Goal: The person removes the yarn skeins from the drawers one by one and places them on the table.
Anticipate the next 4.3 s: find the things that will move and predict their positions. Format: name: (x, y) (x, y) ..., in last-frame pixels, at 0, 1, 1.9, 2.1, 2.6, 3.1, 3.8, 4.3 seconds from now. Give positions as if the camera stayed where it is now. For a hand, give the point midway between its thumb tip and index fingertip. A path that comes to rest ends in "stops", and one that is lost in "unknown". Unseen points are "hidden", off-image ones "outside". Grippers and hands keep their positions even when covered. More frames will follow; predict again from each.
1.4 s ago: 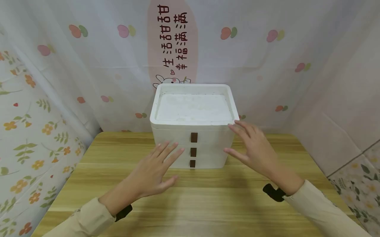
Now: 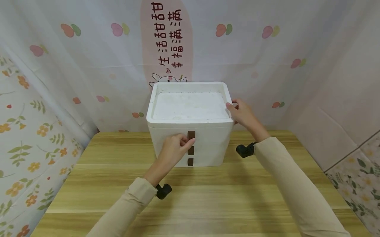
white plastic drawer with brown tab: (191, 134) (191, 134) (191, 143) (191, 144) (191, 151) (192, 159) (193, 166) (192, 166)
left hand: (194, 143) (194, 144) (193, 157) (194, 160) (194, 169) (195, 178) (197, 191) (194, 191)

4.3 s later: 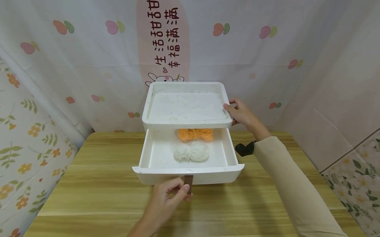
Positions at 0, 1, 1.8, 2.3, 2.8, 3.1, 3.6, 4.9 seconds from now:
white yarn skein: (191, 152) (191, 152) (194, 152) (192, 154) (181, 143) (156, 139) (121, 148) hidden
left hand: (190, 193) (192, 172) (194, 147) (193, 150) (183, 143) (158, 137) (121, 147) (140, 177)

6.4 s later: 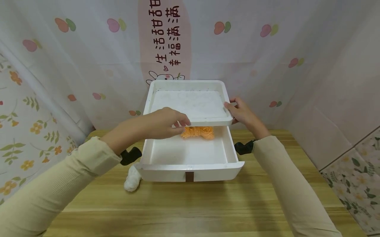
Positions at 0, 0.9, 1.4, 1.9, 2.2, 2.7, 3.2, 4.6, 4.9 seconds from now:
orange yarn skein: (198, 132) (205, 134) (205, 142) (201, 142) (195, 137) (162, 137) (124, 141) (123, 172) (123, 173)
left hand: (188, 129) (207, 137) (208, 141) (210, 139) (203, 134) (170, 133) (130, 133) (124, 164) (124, 166)

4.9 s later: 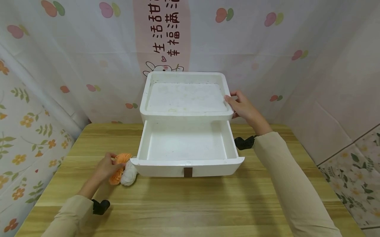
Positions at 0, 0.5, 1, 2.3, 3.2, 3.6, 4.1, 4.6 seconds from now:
white plastic drawer with brown tab: (188, 159) (188, 159) (188, 159) (188, 159) (187, 151) (187, 146) (187, 141) (187, 132)
left hand: (120, 162) (120, 163) (144, 185) (197, 185) (197, 164) (196, 158) (196, 149) (196, 137)

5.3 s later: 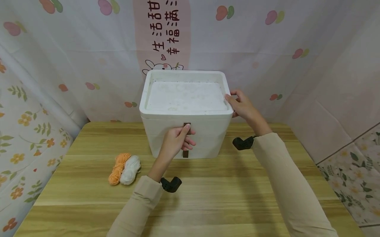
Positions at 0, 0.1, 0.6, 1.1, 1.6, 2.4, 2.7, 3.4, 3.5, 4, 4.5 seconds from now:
white plastic drawer with brown tab: (191, 143) (191, 143) (191, 143) (187, 143) (187, 142) (186, 146) (185, 148) (186, 153) (186, 154) (185, 159) (185, 163)
left hand: (194, 130) (193, 133) (185, 150) (189, 149) (188, 150) (188, 157) (188, 161) (187, 171) (187, 172) (187, 180) (186, 186)

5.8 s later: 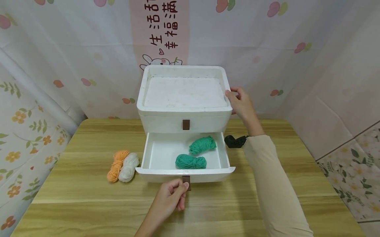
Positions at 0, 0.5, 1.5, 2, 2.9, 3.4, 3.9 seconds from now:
green yarn skein: (191, 162) (191, 162) (191, 162) (194, 162) (181, 152) (150, 146) (122, 149)
left hand: (188, 191) (188, 194) (194, 160) (195, 161) (180, 151) (148, 144) (120, 147)

